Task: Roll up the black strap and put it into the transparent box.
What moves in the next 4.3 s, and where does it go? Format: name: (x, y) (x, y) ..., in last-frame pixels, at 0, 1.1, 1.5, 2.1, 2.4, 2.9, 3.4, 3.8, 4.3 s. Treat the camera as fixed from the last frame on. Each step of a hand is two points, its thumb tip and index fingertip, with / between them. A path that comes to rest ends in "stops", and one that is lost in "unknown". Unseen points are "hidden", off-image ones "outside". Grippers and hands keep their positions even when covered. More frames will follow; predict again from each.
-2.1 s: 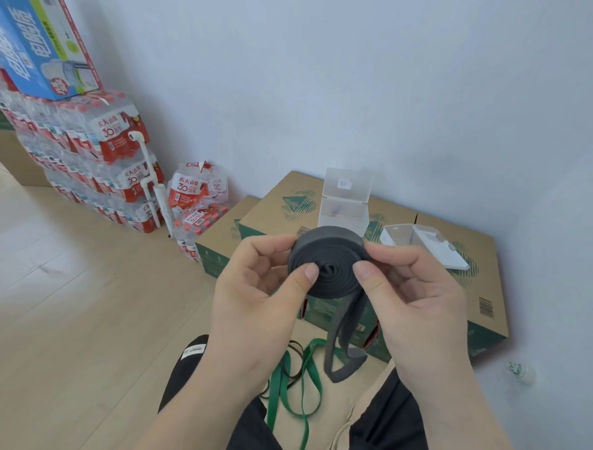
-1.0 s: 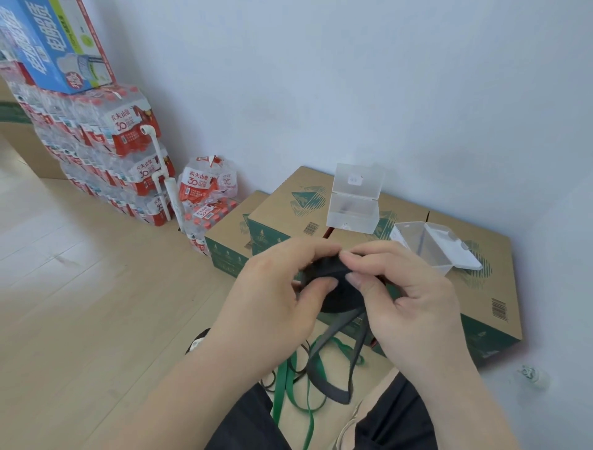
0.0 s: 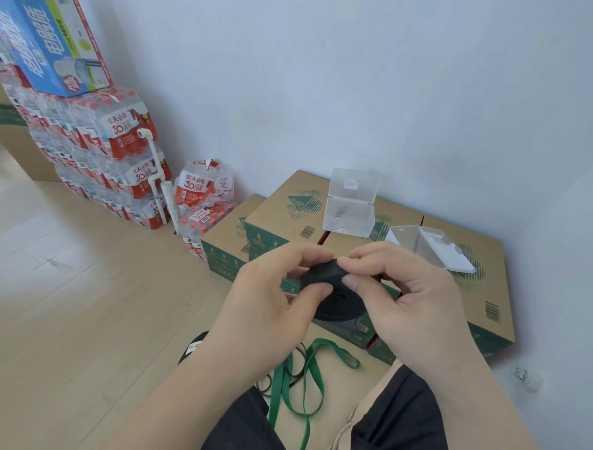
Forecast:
wide black strap: (335, 292) (327, 285) (326, 285) (327, 290) (313, 277) (336, 301) (326, 296) (332, 292) (347, 242)
left hand: (321, 287)/(334, 259) (303, 285)/(310, 255) (297, 288)/(304, 257) (304, 283)/(319, 247) (290, 276)/(292, 241) (315, 285)/(322, 251) (295, 284)/(306, 262) (302, 279)/(309, 260) (325, 227)/(334, 214)
right hand: (348, 278)/(342, 269) (345, 277)/(346, 258) (359, 271)/(359, 259) (355, 277)/(357, 262) (350, 278)/(360, 269) (344, 279)/(338, 273) (344, 283)/(347, 262) (354, 277)/(362, 268) (366, 230)/(370, 228)

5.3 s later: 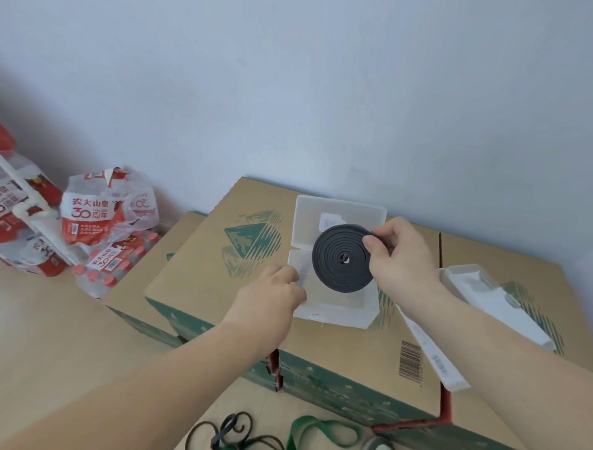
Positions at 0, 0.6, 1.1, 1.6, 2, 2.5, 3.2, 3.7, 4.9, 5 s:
wide black strap: (344, 258) (335, 316) (340, 317) (347, 304) (343, 315) (345, 320) (339, 323) (342, 325) (342, 335) (341, 336)
transparent box with white sticker on lid: (335, 271) (346, 310) (343, 303) (342, 299) (345, 302) (345, 299) (346, 297) (343, 297) (345, 305) (345, 306)
left hand: (278, 300)/(294, 302) (325, 355)/(325, 292) (337, 346)/(330, 275) (342, 344)/(334, 278) (345, 352)/(332, 280) (346, 359)/(350, 282) (348, 363)/(352, 293) (348, 368)/(352, 298) (347, 372)/(353, 318) (347, 374)/(354, 320)
right hand: (369, 239)/(371, 238) (356, 295)/(357, 297) (360, 298)/(357, 298) (377, 281)/(375, 281) (371, 288)/(366, 290) (364, 310)/(358, 293) (350, 328)/(363, 307) (358, 318)/(356, 301) (359, 349)/(361, 336) (360, 350)/(361, 337)

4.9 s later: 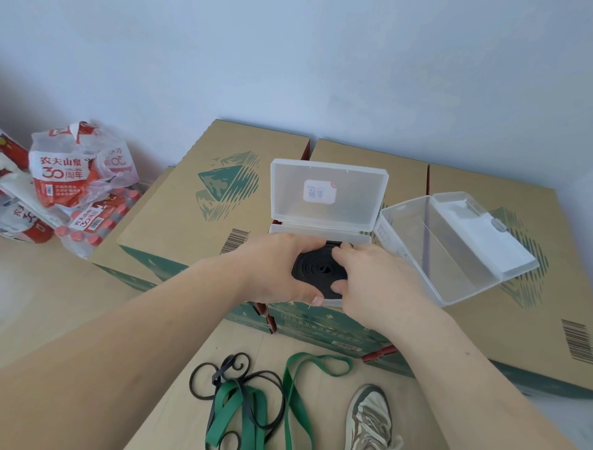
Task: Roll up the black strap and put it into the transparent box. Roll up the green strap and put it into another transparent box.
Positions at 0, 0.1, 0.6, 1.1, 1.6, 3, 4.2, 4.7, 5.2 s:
wide black strap: (322, 268) (322, 269) (324, 269) (322, 246) stops
green strap: (260, 406) (260, 406) (260, 406) (260, 406) (260, 406) (281, 429) (221, 341) (219, 344) (225, 309)
transparent box with white sticker on lid: (324, 238) (325, 239) (326, 240) (326, 223) (330, 220) stops
left hand: (321, 296)/(329, 246) (321, 298)/(330, 249) (319, 294)/(315, 255) (305, 264)/(296, 235) (207, 439)/(209, 405) (243, 413)/(254, 383) (196, 362)/(167, 358) (176, 373)/(177, 363) (206, 369)/(196, 322)
right hand: (335, 275)/(338, 264) (336, 277)/(338, 265) (330, 283)/(331, 260) (322, 286)/(326, 264) (236, 419)/(250, 397) (280, 385)/(287, 382) (260, 348)/(191, 298) (178, 399)/(202, 358) (237, 309)/(247, 312)

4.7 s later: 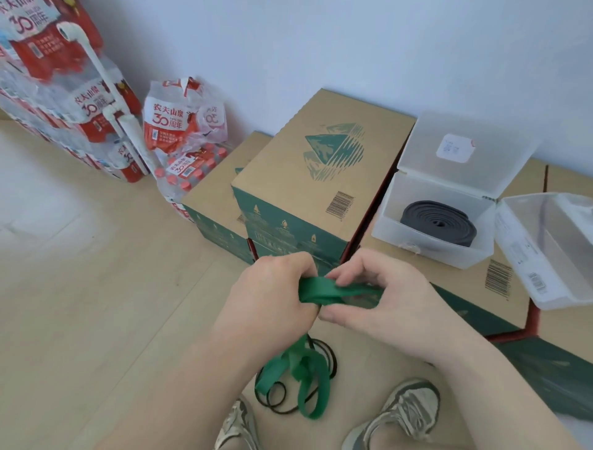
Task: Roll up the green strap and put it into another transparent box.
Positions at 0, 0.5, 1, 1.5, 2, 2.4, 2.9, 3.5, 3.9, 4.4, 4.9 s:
green strap: (324, 291) (342, 259) (341, 269) (357, 253) (360, 282) (367, 271) (358, 279) (363, 279) (358, 261) (355, 283) (359, 285)
left hand: (306, 301)/(310, 291) (342, 301)/(333, 259) (353, 278)/(353, 252) (353, 297)/(349, 277) (377, 298)/(383, 256) (379, 327)/(372, 285) (371, 296)/(376, 260) (379, 329)/(372, 273) (344, 299)/(352, 277) (380, 302)/(364, 256) (398, 309)/(371, 254)
right hand: (321, 319)/(342, 290) (378, 254)/(394, 257) (353, 286)/(358, 266) (400, 248)/(411, 245) (374, 300)/(391, 277) (394, 263)/(399, 255) (380, 308)/(393, 280) (383, 278)/(386, 266) (398, 284)/(399, 260) (389, 282)/(381, 269) (379, 286)/(373, 268)

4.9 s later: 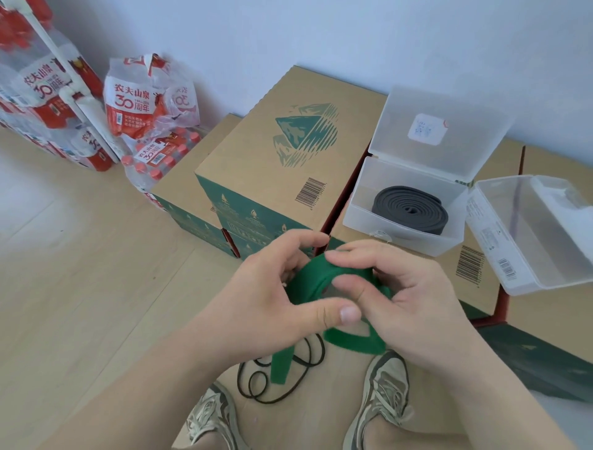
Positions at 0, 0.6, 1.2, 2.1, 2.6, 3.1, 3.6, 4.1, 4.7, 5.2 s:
green strap: (317, 280) (317, 292) (313, 256) (299, 249) (327, 278) (323, 263) (318, 289) (327, 258) (338, 267) (326, 286)
left hand: (354, 306)/(332, 246) (339, 299)/(340, 267) (302, 273)/(308, 228) (291, 264)/(290, 223) (342, 320)/(331, 255) (325, 291)/(319, 236) (347, 308)/(326, 255) (313, 270)/(312, 262) (331, 307)/(331, 239) (321, 276)/(337, 253)
right hand: (339, 280)/(331, 262) (339, 312)/(350, 284) (365, 264)/(364, 254) (368, 268)/(375, 255) (347, 271)/(363, 256) (369, 268)/(379, 260) (340, 281)/(334, 266) (365, 282)/(367, 264) (375, 244)/(366, 236) (336, 289)/(336, 266)

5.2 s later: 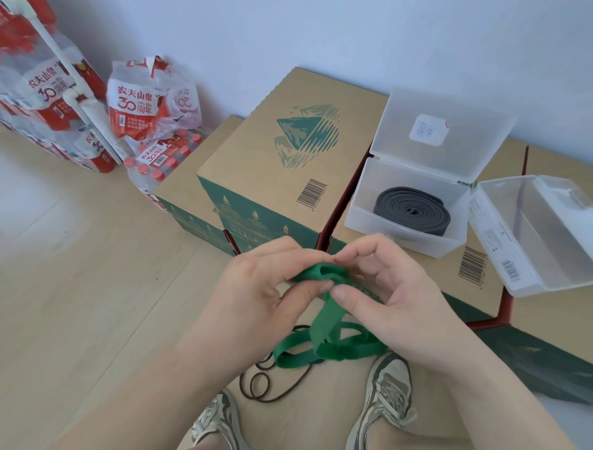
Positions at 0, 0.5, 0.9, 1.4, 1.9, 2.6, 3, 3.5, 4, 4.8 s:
green strap: (327, 288) (334, 275) (327, 276) (337, 280) (330, 281) (328, 289) (327, 279) (329, 280) (327, 276) (328, 260)
left hand: (322, 278)/(338, 255) (316, 271)/(333, 250) (301, 251)/(315, 238) (324, 265)/(328, 258) (318, 268)/(310, 269) (313, 274)/(323, 257) (309, 263)/(302, 257) (327, 282)/(310, 287) (320, 272)/(317, 249) (323, 268)/(315, 268)
right hand: (337, 291)/(336, 267) (345, 273)/(355, 280) (334, 277)/(346, 283) (337, 259)/(356, 275) (331, 266)/(342, 276) (330, 267)/(336, 278) (332, 272)/(332, 268) (338, 267)/(328, 266) (333, 256)/(328, 251) (336, 264)/(333, 255)

